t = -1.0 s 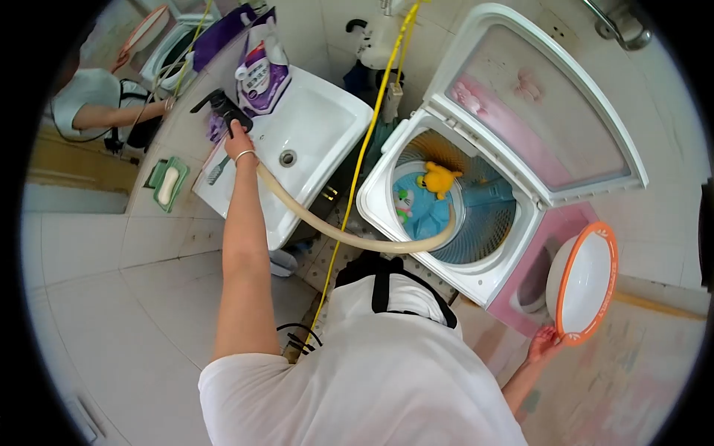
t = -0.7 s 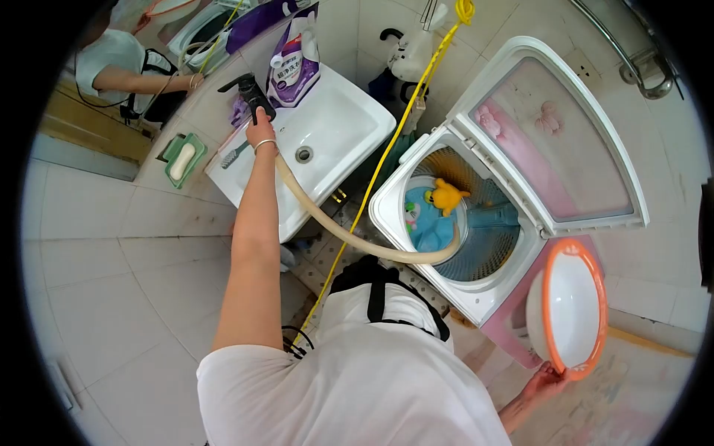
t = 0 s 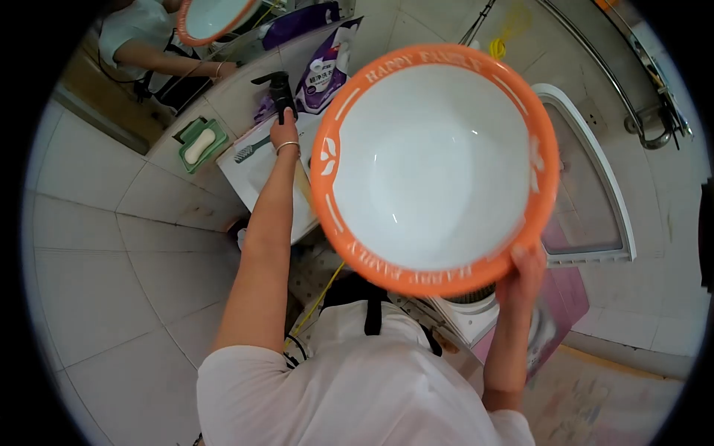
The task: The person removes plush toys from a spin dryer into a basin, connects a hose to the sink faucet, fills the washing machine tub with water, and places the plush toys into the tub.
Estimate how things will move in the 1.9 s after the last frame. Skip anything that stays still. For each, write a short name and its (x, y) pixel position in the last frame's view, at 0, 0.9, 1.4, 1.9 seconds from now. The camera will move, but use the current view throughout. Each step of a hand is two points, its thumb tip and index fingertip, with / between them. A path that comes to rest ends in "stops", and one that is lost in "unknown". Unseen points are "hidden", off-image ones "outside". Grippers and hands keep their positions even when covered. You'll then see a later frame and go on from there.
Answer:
white basin with orange rim: (433, 169) (371, 130) stops
pink spin dryer lid: (549, 314) (549, 314) (549, 314) (598, 336)
right hand: (516, 247)/(511, 220) (401, 196)/(404, 187) (478, 361)/(509, 344) (511, 375)/(522, 367)

